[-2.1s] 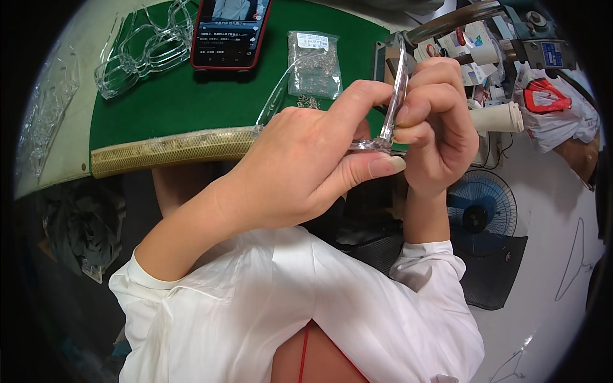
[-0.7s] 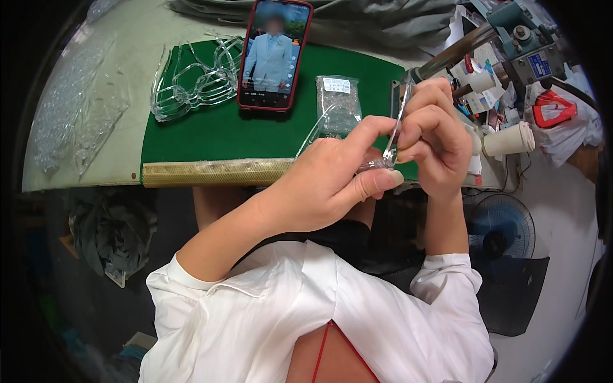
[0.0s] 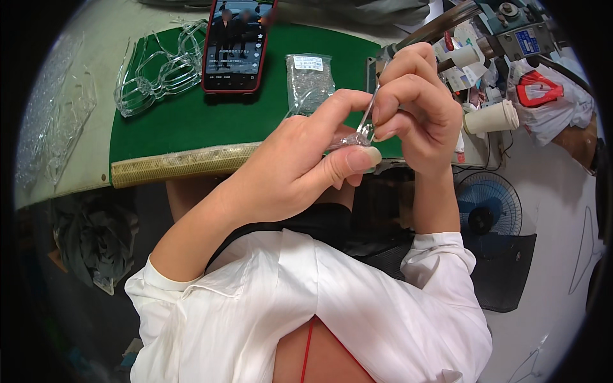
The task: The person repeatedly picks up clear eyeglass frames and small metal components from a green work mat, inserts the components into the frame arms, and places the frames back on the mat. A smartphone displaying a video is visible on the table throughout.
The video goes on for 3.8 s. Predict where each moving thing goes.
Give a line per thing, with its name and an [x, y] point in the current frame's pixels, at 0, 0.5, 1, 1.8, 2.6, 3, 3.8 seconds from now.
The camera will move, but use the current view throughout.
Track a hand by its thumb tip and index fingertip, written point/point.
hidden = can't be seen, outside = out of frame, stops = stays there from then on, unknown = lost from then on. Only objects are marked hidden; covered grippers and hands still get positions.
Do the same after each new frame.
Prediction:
clear eyeglass frame: [356, 138] [359, 137] [357, 133] [424, 72] [449, 68] [436, 67] [69, 125]
left hand: [374, 151]/[372, 115] [376, 152]/[372, 116] [369, 144]/[369, 107] [418, 94]/[402, 88] [451, 82]/[433, 83] [434, 82]/[427, 79] [56, 173]/[67, 175]
right hand: [365, 135]/[376, 110] [371, 134]/[377, 109] [372, 114]/[376, 98] [458, 72]/[442, 64] unknown

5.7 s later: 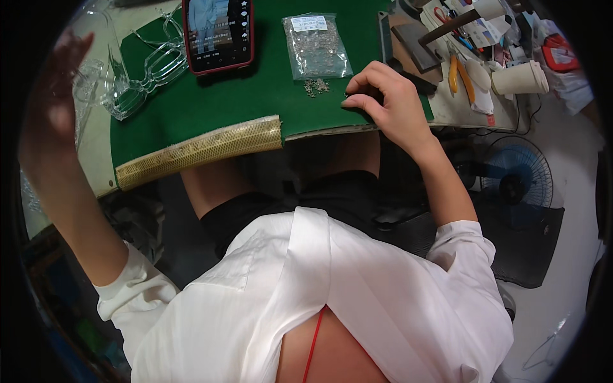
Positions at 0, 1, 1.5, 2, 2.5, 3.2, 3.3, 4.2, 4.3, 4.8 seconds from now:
clear eyeglass frame: hidden [395, 128] [396, 127] [396, 124] [396, 123] [396, 113] [398, 114] [469, 15] [480, 24] [478, 17]
right hand: [351, 98]/[358, 91] [408, 116]/[423, 96] [404, 115]/[418, 97] [407, 112]/[417, 93] [406, 111]/[419, 92] [408, 109]/[426, 90] [418, 103]/[436, 85] [497, 27]/[484, 17] [508, 37]/[498, 30] unknown

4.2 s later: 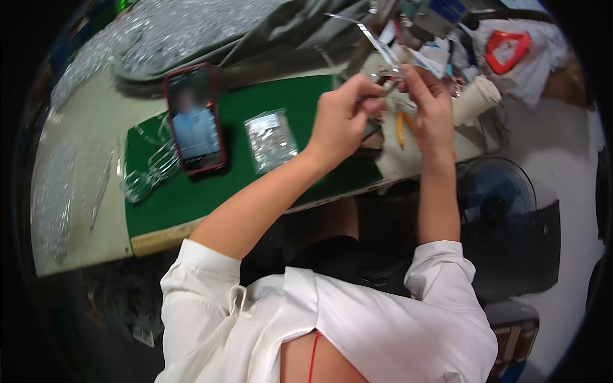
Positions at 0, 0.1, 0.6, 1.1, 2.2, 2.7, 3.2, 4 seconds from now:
clear eyeglass frame: [385, 75] [399, 78] [397, 71] [386, 73] [167, 244] [188, 232] [215, 236] [210, 229]
left hand: [377, 99]/[380, 94] [384, 95]/[386, 91] [391, 85]/[392, 83] [384, 104]/[383, 74] [158, 257]/[170, 183] [194, 248]/[185, 171] [217, 248]/[214, 166] [201, 238]/[196, 158]
right hand: [410, 75]/[400, 70] [426, 78]/[417, 74] unknown

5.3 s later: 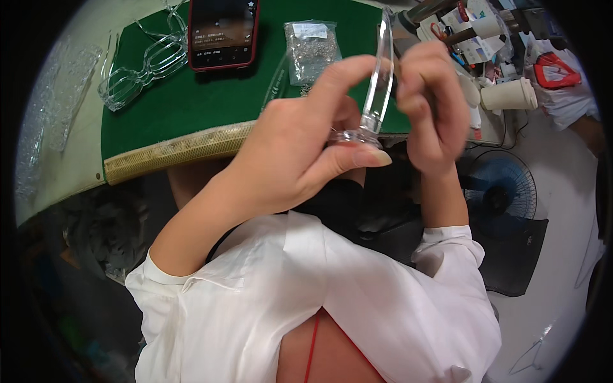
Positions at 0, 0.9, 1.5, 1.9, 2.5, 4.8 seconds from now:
clear eyeglass frame: [358, 134] [375, 137] [378, 137] [378, 135] [376, 134] [458, 44]
left hand: [379, 159]/[369, 61] [388, 159]/[384, 69] [388, 160]/[386, 71] [390, 158]/[386, 73] [394, 155]/[385, 74] [444, 62]/[437, 55]
right hand: [391, 95]/[394, 90] [386, 118]/[401, 102] stops

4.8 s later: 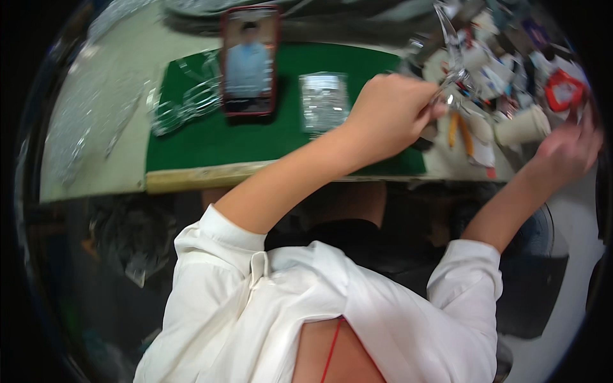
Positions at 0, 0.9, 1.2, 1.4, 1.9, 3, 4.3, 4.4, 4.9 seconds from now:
stack of clear eyeglass frames: [123, 117] [123, 117] [125, 101] [127, 95] [105, 45] hidden hidden hidden hidden
clear eyeglass frame: hidden hidden hidden hidden hidden [178, 44] [239, 115] [247, 115] [293, 149]
left hand: [437, 106]/[433, 100] [121, 133]/[108, 110] [123, 122]/[124, 86] [123, 131]/[127, 97] [86, 65]/[97, 56] [117, 34]/[142, 13] [253, 140]/[251, 67] [249, 140]/[242, 71] [292, 165]/[300, 130]

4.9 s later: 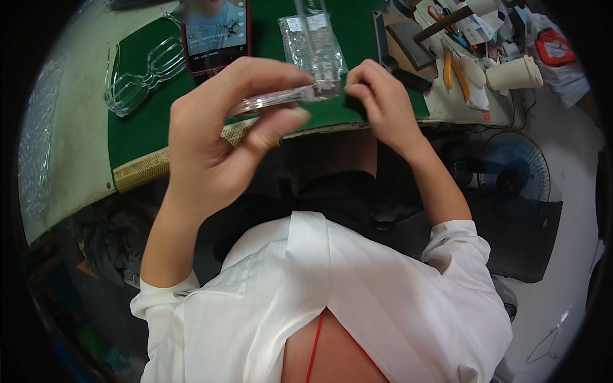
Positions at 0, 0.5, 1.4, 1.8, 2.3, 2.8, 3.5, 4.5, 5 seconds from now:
clear eyeglass frame: [287, 94] [385, 122] [382, 126] [385, 128] [387, 129] [387, 123] [389, 124] [424, 68] [470, 21]
left hand: [288, 116]/[295, 68] [384, 144]/[392, 54] [376, 149]/[390, 63] [380, 156]/[389, 70] [373, 123]/[388, 52] [382, 141]/[389, 55] [397, 150]/[397, 65] [397, 82]/[404, 73] [458, 31]/[458, 25]
right hand: [352, 86]/[355, 87] [418, 103]/[427, 87] [411, 109]/[424, 90] [413, 117]/[424, 91] [417, 104]/[433, 92] [415, 100]/[431, 89] [437, 105]/[431, 85] [465, 50]/[457, 43] [515, 62]/[503, 60]

